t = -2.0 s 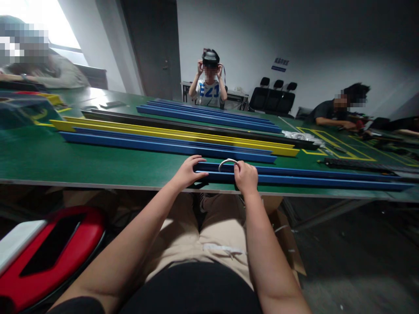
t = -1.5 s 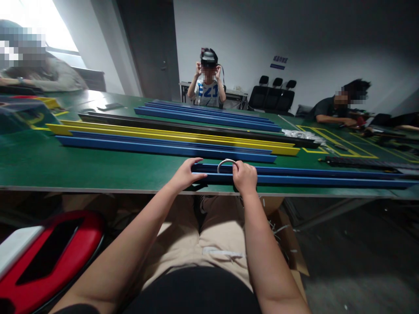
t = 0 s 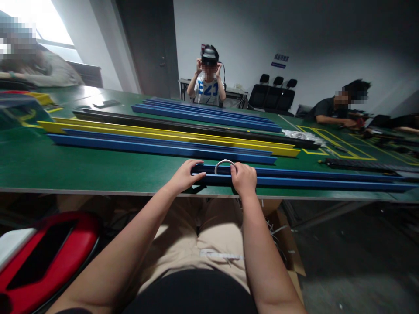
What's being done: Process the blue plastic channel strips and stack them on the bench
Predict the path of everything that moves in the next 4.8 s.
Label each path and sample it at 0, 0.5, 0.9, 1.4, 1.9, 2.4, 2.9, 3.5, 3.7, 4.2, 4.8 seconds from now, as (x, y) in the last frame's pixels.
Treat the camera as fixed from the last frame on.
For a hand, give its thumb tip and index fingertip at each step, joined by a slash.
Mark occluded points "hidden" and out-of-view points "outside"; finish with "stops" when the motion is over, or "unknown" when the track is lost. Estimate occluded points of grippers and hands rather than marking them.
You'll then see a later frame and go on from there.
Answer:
white tape roll: (225, 166) (224, 165) (223, 165) (221, 170) (213, 173) (212, 173) (211, 171) (219, 170) (226, 170) (227, 172) hidden
left hand: (205, 173)/(204, 163) (204, 171)/(204, 164) (205, 171)/(204, 164) (204, 171)/(204, 165) (204, 171)/(205, 170) (205, 173)/(204, 172) (201, 169)/(199, 169) (185, 164)/(182, 165) (187, 168)/(185, 169) stops
right hand: (232, 166)/(234, 170) (233, 166)/(233, 170) (232, 167)/(233, 169) (227, 171)/(226, 169) (215, 175)/(214, 172) (215, 175)/(213, 171) (214, 175)/(213, 170) (218, 166)/(218, 166) (221, 168)/(223, 167) (225, 173)/(229, 166) (226, 172)/(232, 169)

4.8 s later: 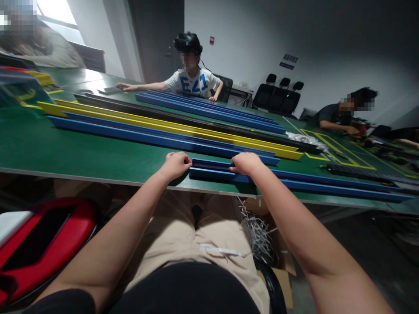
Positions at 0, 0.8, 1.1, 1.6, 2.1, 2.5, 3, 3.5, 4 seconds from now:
white tape roll: hidden hidden hidden hidden hidden hidden hidden (249, 172) (273, 172)
left hand: (191, 164)/(189, 165) (191, 164)/(189, 166) (191, 164)/(189, 166) (191, 164)/(192, 160) (198, 165)/(200, 162) (210, 167)/(212, 163) (223, 169)/(222, 167) stops
right hand: (230, 169)/(236, 167) (229, 169)/(236, 166) (228, 169)/(235, 166) (228, 169)/(235, 165) (229, 169)/(234, 164) (229, 170)/(234, 164) (229, 170)/(235, 165) (237, 169)/(240, 168) (257, 171)/(260, 167)

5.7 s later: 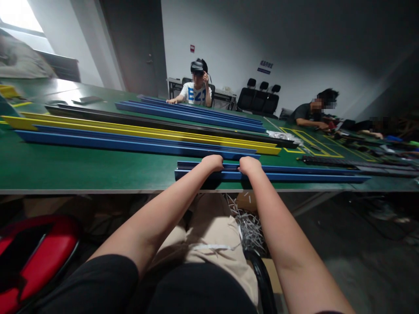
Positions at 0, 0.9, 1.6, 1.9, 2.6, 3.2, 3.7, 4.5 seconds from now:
blue plastic channel strip: (272, 174) (267, 175) (235, 179) (230, 180) stops
white tape roll: hidden hidden hidden (232, 170) hidden hidden (250, 171) (251, 174)
left hand: (223, 170)/(221, 167) (229, 171)/(228, 169) (184, 171)/(183, 169) (184, 171)/(184, 168) (184, 171)/(184, 167) (186, 171)/(186, 168) (208, 172)/(208, 168) (221, 172)/(222, 172)
right hand: (239, 169)/(242, 166) (236, 170)/(239, 168) (191, 171)/(196, 168) (218, 166)/(218, 166) (226, 173)/(231, 170) stops

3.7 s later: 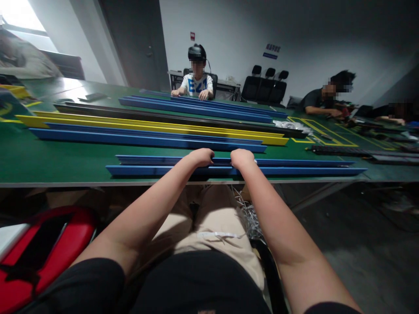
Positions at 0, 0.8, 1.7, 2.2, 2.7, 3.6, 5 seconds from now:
blue plastic channel strip: (233, 169) (233, 170) (210, 171) (206, 170) (204, 169) (205, 169) (171, 172)
white tape roll: (255, 161) (256, 165) (220, 163) (237, 163) (243, 162) (255, 162) (219, 164)
left hand: (212, 164)/(212, 160) (226, 164)/(226, 163) (191, 164)/(192, 162) (191, 164)/(192, 161) (191, 164)/(192, 161) (201, 165)/(199, 162) unknown
right hand: (232, 163)/(233, 159) (232, 162)/(234, 161) (206, 161)/(207, 159) (230, 165)/(235, 162) (231, 165)/(235, 161) (232, 164)/(233, 161) (196, 163)/(200, 160)

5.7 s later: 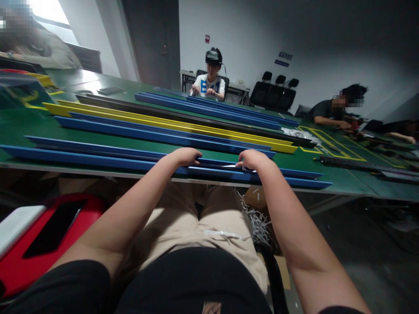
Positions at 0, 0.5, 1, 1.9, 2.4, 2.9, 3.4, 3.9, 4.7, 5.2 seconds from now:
blue plastic channel strip: (180, 168) (178, 168) (180, 169) (178, 167) (164, 165) (149, 163) (147, 164) (148, 163) (159, 164) (161, 165)
white tape roll: (247, 168) hidden hidden (262, 169) (249, 169) (213, 166) (247, 171) (253, 171) (263, 169) (263, 172)
left hand: (199, 164)/(199, 161) (200, 164)/(200, 160) (202, 165)/(200, 161) (229, 168)/(226, 166) (214, 167)/(212, 166) (199, 166)/(197, 164) (199, 166)/(198, 162) (199, 166)/(198, 163) (215, 168)/(212, 165) (229, 170)/(226, 167)
right hand: (236, 166)/(240, 163) (238, 168)/(241, 165) (239, 168)/(241, 165) (240, 166)/(241, 166) (228, 164)/(227, 165) (210, 165)/(215, 163) (238, 171)/(242, 168) (238, 170)/(242, 168) (244, 167)/(240, 167) (242, 166)/(241, 167)

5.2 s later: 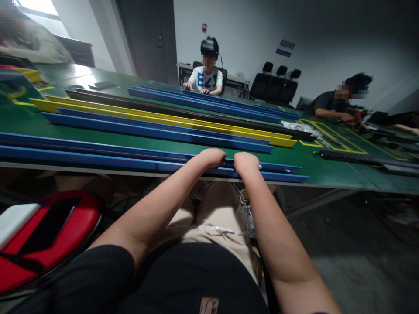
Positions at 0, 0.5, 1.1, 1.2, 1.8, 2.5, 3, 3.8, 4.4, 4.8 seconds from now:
blue plastic channel strip: (155, 161) (139, 159) (130, 157) (131, 158) (134, 158) (145, 158) (147, 159) (132, 157) (127, 157) (127, 158)
white tape roll: (260, 167) (246, 164) (233, 164) (243, 165) hidden hidden (260, 166) (241, 164) (251, 169) hidden
left hand: (224, 165)/(222, 163) (211, 163)/(208, 161) (197, 161)/(196, 158) (196, 161)/(196, 158) (196, 161)/(196, 157) (208, 163)/(206, 159) (221, 164)/(219, 161) (201, 162)/(200, 161) stops
right hand: (238, 161)/(237, 162) (224, 160)/(224, 160) (220, 160)/(226, 159) (228, 162)/(233, 159) (233, 165)/(238, 162) (233, 165)/(236, 161) (233, 164)/(237, 161) (213, 162)/(218, 161) (238, 166)/(241, 165) (239, 168)/(243, 167)

